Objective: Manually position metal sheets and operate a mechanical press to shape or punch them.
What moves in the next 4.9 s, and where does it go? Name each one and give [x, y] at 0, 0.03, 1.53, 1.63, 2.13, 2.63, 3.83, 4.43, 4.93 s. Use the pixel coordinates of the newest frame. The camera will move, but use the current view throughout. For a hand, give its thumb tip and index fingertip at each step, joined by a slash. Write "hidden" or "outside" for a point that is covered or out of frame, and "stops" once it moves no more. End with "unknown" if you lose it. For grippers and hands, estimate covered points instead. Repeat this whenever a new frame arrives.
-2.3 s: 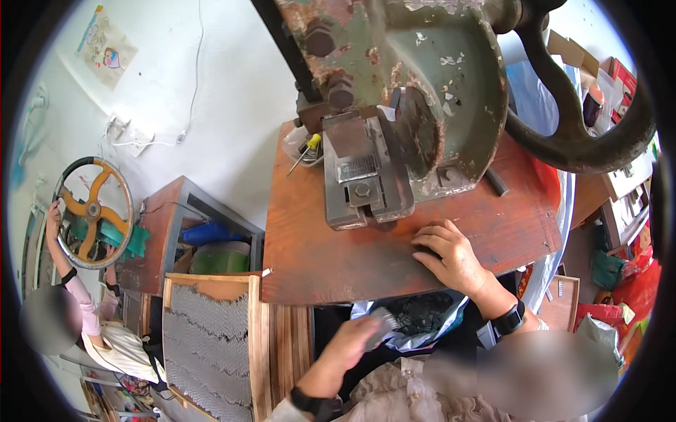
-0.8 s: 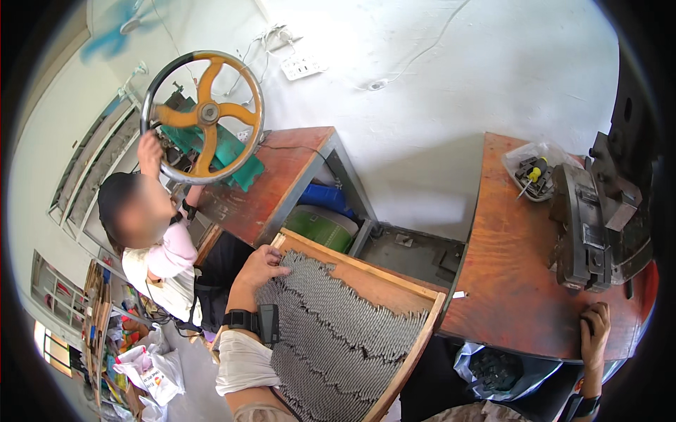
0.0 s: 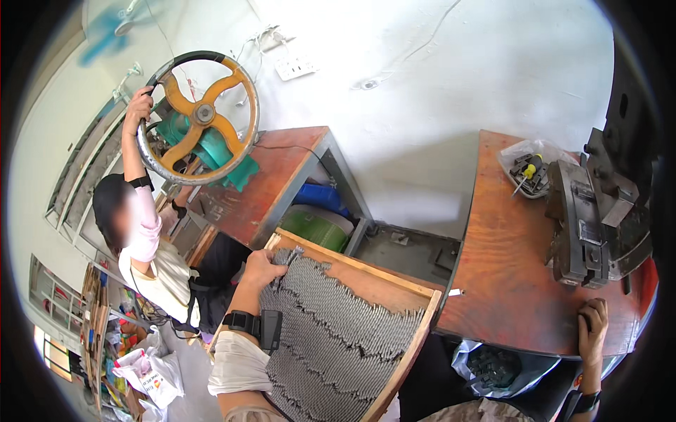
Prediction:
bundle of gray metal strips: [281, 264] [281, 263] [540, 310] [542, 310] [542, 310] [535, 313] [538, 310] [566, 223] [568, 226]
left hand: [284, 271]/[272, 259] [284, 271]/[271, 260] [526, 326]/[541, 287] [530, 326]/[545, 290] [534, 325]/[549, 293] [528, 330]/[536, 286] [528, 325]/[541, 289] [569, 238]/[555, 215] [559, 210]/[564, 198]
right hand: [582, 319]/[585, 314] [582, 319]/[585, 314] [537, 331]/[556, 283] [541, 333]/[565, 284] [537, 327]/[556, 286] [538, 325]/[542, 293] [541, 323]/[547, 290] [548, 334]/[556, 310] [562, 327]/[570, 307]

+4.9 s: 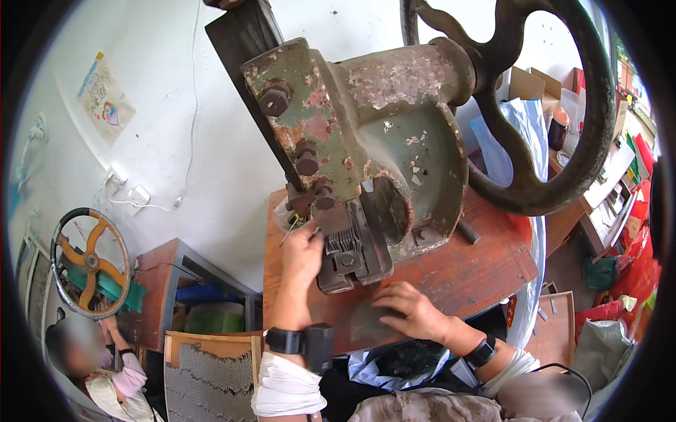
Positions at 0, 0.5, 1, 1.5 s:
left hand: [318, 236]/[321, 223] [328, 240]/[328, 217] [333, 239]/[332, 216] [334, 240]/[331, 216]
right hand: [385, 319]/[377, 302] [353, 246]/[365, 229] [357, 249]/[365, 219] [361, 245]/[368, 227]

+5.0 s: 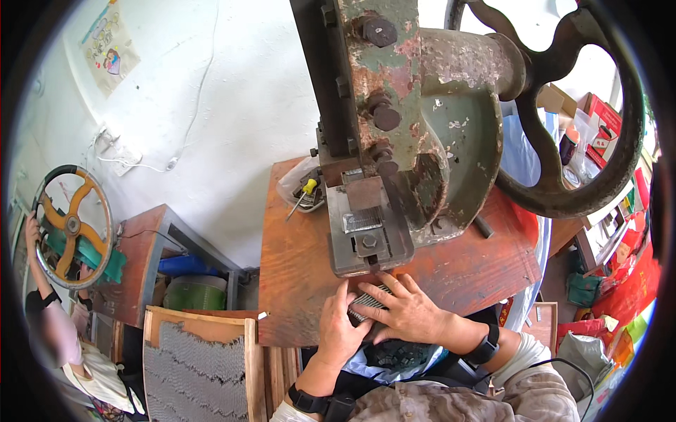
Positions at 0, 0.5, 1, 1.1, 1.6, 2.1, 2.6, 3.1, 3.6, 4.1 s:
bundle of gray metal strips: [369, 303] [374, 302] [379, 364] [382, 354] hidden hidden hidden hidden hidden hidden
bundle of gray metal strips: hidden hidden hidden hidden hidden [170, 335] [172, 334] [169, 335] [309, 312] [360, 304]
left hand: [371, 319]/[346, 281] [386, 308]/[366, 293] [372, 347]/[387, 354] [385, 352]/[377, 350] [158, 328]/[153, 332] [176, 340]/[166, 329] [176, 341]/[171, 332] [173, 341]/[167, 333] [301, 327]/[294, 301] [358, 321]/[349, 289]
right hand: [381, 335]/[358, 307] [401, 303]/[403, 275] [398, 301]/[399, 283] [401, 301]/[400, 284] [417, 296]/[415, 285] [423, 292]/[422, 283] [423, 293]/[422, 284] [419, 296]/[417, 286] [407, 303]/[405, 291] [370, 318]/[366, 270]

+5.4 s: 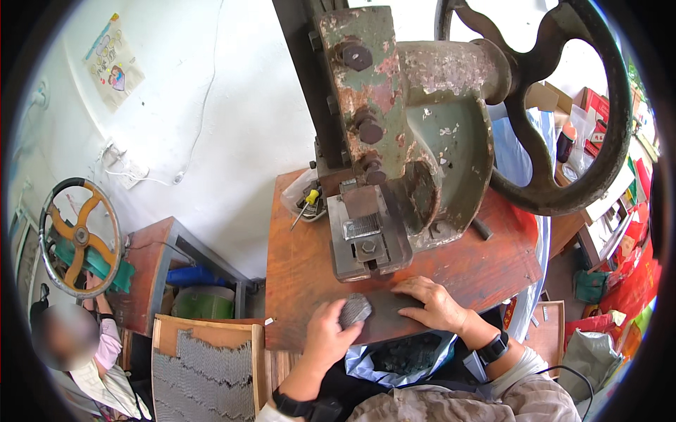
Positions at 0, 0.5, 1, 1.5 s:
bundle of gray metal strips: [354, 310] [357, 268] [359, 228] [366, 222]
left hand: [355, 323]/[341, 300] [361, 217]/[341, 207] [339, 220]/[343, 206] [348, 220]/[346, 200]
right hand: [400, 313]/[393, 288] [398, 315]/[392, 299] [394, 249]/[398, 232] [359, 234]/[382, 203]

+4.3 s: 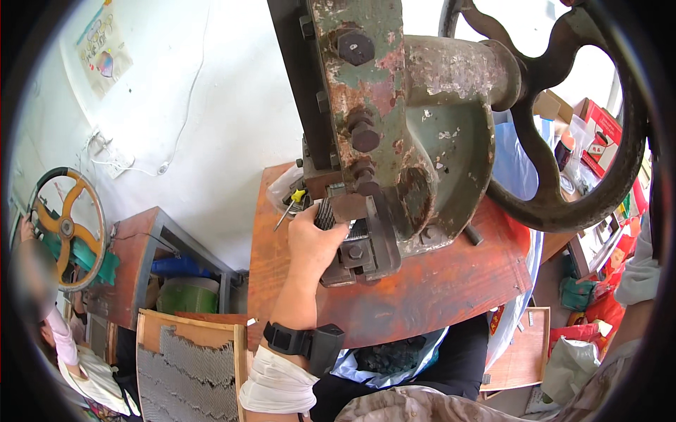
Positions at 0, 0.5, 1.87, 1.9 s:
bundle of gray metal strips: [326, 214] [283, 287] [333, 356] [335, 363]
left hand: [351, 223]/[335, 214] [305, 296]/[290, 281] [307, 344]/[339, 345] [319, 351]/[345, 352]

